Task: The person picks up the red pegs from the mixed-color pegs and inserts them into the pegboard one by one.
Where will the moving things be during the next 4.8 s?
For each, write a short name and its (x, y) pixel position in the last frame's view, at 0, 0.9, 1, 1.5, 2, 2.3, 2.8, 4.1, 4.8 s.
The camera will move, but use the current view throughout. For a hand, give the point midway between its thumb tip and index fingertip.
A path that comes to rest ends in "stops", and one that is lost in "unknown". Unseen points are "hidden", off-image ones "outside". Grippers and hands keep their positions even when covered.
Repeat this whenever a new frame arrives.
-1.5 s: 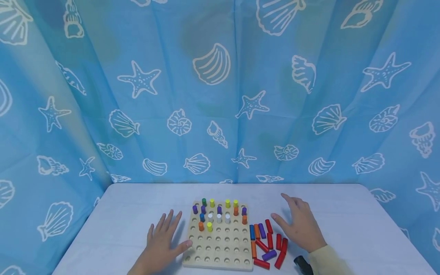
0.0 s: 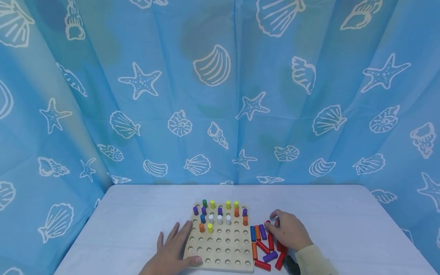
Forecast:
red peg: (268, 225) (269, 223) (269, 222) (268, 217) (264, 214) (262, 214) (257, 216) (233, 223) (218, 229)
right hand: (269, 220) (269, 222) (270, 221) (270, 215) (265, 213) (263, 213) (257, 215) (234, 221) (219, 226)

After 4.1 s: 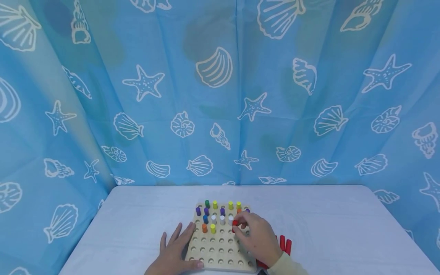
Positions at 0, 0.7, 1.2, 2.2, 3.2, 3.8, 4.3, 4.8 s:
red peg: (236, 223) (221, 230) (212, 233) (201, 237) (196, 237) stops
right hand: (236, 221) (221, 227) (214, 228) (205, 233) (200, 232) stops

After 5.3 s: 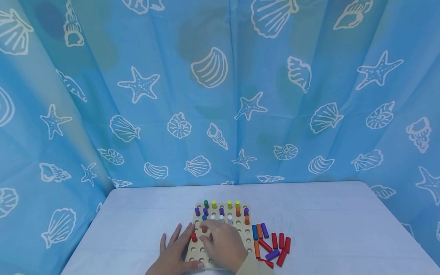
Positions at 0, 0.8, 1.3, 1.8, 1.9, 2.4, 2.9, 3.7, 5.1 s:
right hand: (204, 228) (220, 225) (231, 226) (242, 226) (244, 227) (254, 229) (259, 231) (261, 239) (261, 235)

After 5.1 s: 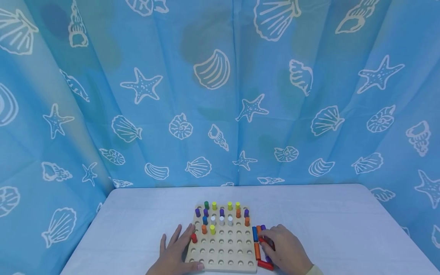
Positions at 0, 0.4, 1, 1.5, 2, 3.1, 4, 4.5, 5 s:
red peg: (263, 240) (262, 239) (260, 237) (255, 235) (251, 233) (239, 234) (227, 236) (222, 236) (215, 236)
right hand: (261, 236) (260, 236) (257, 234) (253, 231) (250, 231) (240, 231) (228, 233) (222, 233) (216, 232)

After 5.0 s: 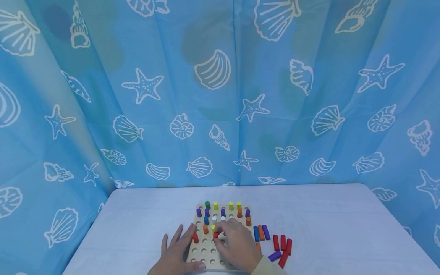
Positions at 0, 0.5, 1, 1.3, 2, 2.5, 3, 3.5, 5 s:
red peg: (216, 236) (210, 236) (208, 237) stops
right hand: (217, 232) (211, 231) (209, 231) (208, 233) (208, 234) (207, 234) (207, 233) (210, 229) (246, 226)

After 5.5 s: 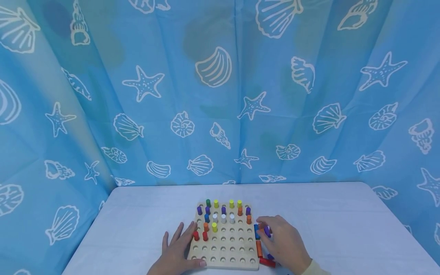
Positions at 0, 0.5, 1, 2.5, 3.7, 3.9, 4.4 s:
red peg: (277, 240) (277, 240) (277, 240) (273, 236) (271, 233) (270, 232) (266, 231)
right hand: (258, 224) (266, 223) (271, 223) (271, 234) (270, 231) (269, 231) (265, 229)

